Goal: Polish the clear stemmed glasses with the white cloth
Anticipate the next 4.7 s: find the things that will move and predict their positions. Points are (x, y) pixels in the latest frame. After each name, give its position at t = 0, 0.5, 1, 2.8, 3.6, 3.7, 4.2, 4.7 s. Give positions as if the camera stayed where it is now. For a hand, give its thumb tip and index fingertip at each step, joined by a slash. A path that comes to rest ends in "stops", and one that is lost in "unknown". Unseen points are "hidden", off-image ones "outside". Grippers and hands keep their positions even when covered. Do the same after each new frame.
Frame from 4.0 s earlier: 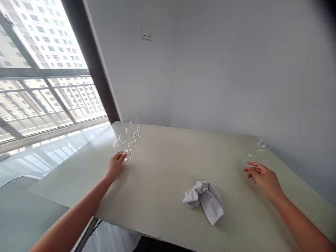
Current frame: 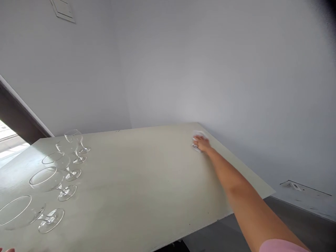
white cloth: (198, 139) (192, 156) (173, 202) (161, 181) (172, 172) (171, 170) (170, 160) (155, 182)
small clear stemmed glass: (77, 141) (77, 141) (77, 141) hidden (140, 155) (142, 155) (142, 156) (148, 162)
right hand: (195, 142)/(193, 138) (186, 165)/(184, 156) (168, 190)/(161, 192) (163, 167)/(161, 162) (172, 160)/(171, 155) (173, 158)/(171, 154) (173, 154)/(169, 151) (149, 176)/(143, 172)

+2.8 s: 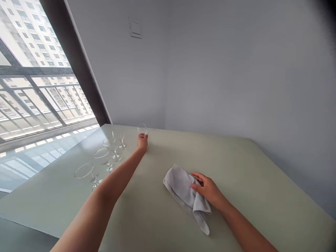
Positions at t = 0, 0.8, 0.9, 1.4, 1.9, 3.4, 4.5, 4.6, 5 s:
white cloth: (186, 194) (203, 194) (202, 190) (205, 179) (180, 199) (187, 198) (191, 207) (192, 205) (190, 203)
small clear stemmed glass: hidden (169, 158) (171, 159) (172, 160) (176, 169) (188, 178) (184, 189) (188, 181) (185, 190)
right hand: (192, 182)/(191, 174) (207, 178)/(206, 171) (208, 176)/(206, 170) (211, 173)/(205, 167) (177, 188)/(172, 179) (194, 185)/(189, 182) (190, 210)/(187, 200) (191, 199)/(188, 192) (202, 208)/(187, 201)

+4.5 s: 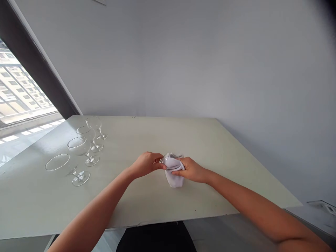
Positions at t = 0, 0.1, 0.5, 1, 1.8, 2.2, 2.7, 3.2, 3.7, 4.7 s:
white cloth: (174, 170) (175, 168) (173, 169) (194, 133) (162, 144) (154, 141) (153, 146) (151, 154) (149, 186) (149, 186)
small clear stemmed glass: (167, 161) (170, 154) (169, 162) (162, 153) (157, 146) (141, 140) (139, 140) (139, 140) (133, 143) (203, 127)
left hand: (166, 164)/(163, 161) (165, 160)/(163, 155) (165, 166)/(156, 168) (159, 158)/(154, 162) (159, 151)/(157, 141) (150, 145)/(153, 141) (151, 143)/(153, 146) (148, 142)/(150, 148) (148, 142)/(147, 147) (160, 157)/(161, 153)
right hand: (173, 172)/(170, 166) (173, 164)/(170, 161) (182, 170)/(170, 168) (191, 146)/(181, 139) (168, 139)/(165, 140) (154, 150)/(148, 145) (155, 158)/(151, 162) (151, 156)/(147, 156) (149, 160)/(149, 162) (195, 130)/(197, 130)

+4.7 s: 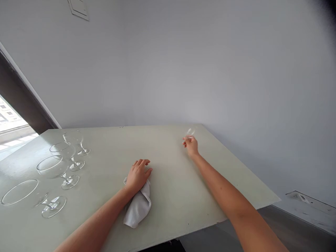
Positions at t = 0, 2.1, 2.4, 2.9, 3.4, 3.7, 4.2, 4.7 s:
white cloth: (138, 205) (138, 199) (146, 195) (158, 155) (159, 178) (161, 181) (161, 182) (163, 186)
small clear stemmed glass: (190, 135) (202, 135) stops
small clear stemmed glass: (76, 143) (102, 141) (120, 147) (143, 156) (155, 169) (152, 181) (154, 181) (154, 188)
left hand: (150, 169)/(150, 164) (113, 144)/(113, 142) (127, 151)/(127, 150) (144, 162)/(138, 153) (154, 172)/(153, 158) (151, 178)/(151, 177) (152, 178)/(152, 174) (152, 185)/(147, 190)
right hand: (183, 138)/(185, 138) (150, 180)/(151, 170) (148, 173)/(148, 175) (160, 156)/(156, 149) (161, 166)/(158, 168) (161, 189)/(158, 188) (160, 186)/(158, 184) (162, 193)/(162, 192)

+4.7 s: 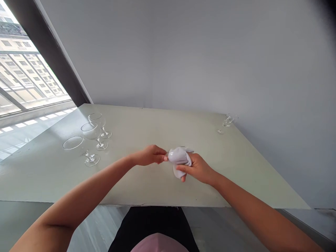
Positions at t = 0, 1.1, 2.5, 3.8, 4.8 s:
white cloth: (180, 160) (177, 152) (171, 131) (170, 144) (153, 167)
small clear stemmed glass: (174, 155) (170, 150) (170, 130) (154, 129) (192, 123)
left hand: (168, 158)/(162, 162) (163, 154)/(164, 155) (166, 139)/(166, 132) (161, 133)/(161, 133) (166, 140)/(161, 131)
right hand: (178, 165)/(177, 165) (176, 162)/(172, 161) (174, 136)/(169, 133) (166, 150)/(162, 148) (183, 132)/(184, 135)

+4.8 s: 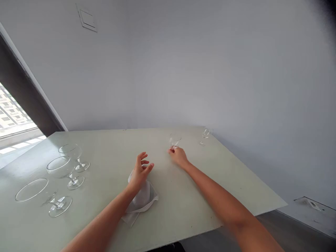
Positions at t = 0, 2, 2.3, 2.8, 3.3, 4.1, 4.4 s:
white cloth: (141, 200) (135, 198) (153, 182) (172, 168) (167, 164) (166, 169) (159, 178)
small clear stemmed glass: (175, 142) (194, 138) stops
clear stemmed glass: (74, 155) (72, 155) (99, 146) (144, 156) (148, 159) (150, 162) (150, 163)
left hand: (152, 164)/(146, 154) (85, 153)/(75, 153) (106, 148)/(102, 148) (147, 164)/(146, 160) (140, 164)/(142, 155) (143, 168)/(145, 158) (143, 168)/(146, 158)
right hand: (169, 152)/(170, 155) (128, 190)/(132, 190) (152, 177)/(156, 175) (175, 157)/(179, 158) (165, 161)/(164, 159) (172, 160)/(171, 162) (161, 168)/(160, 171)

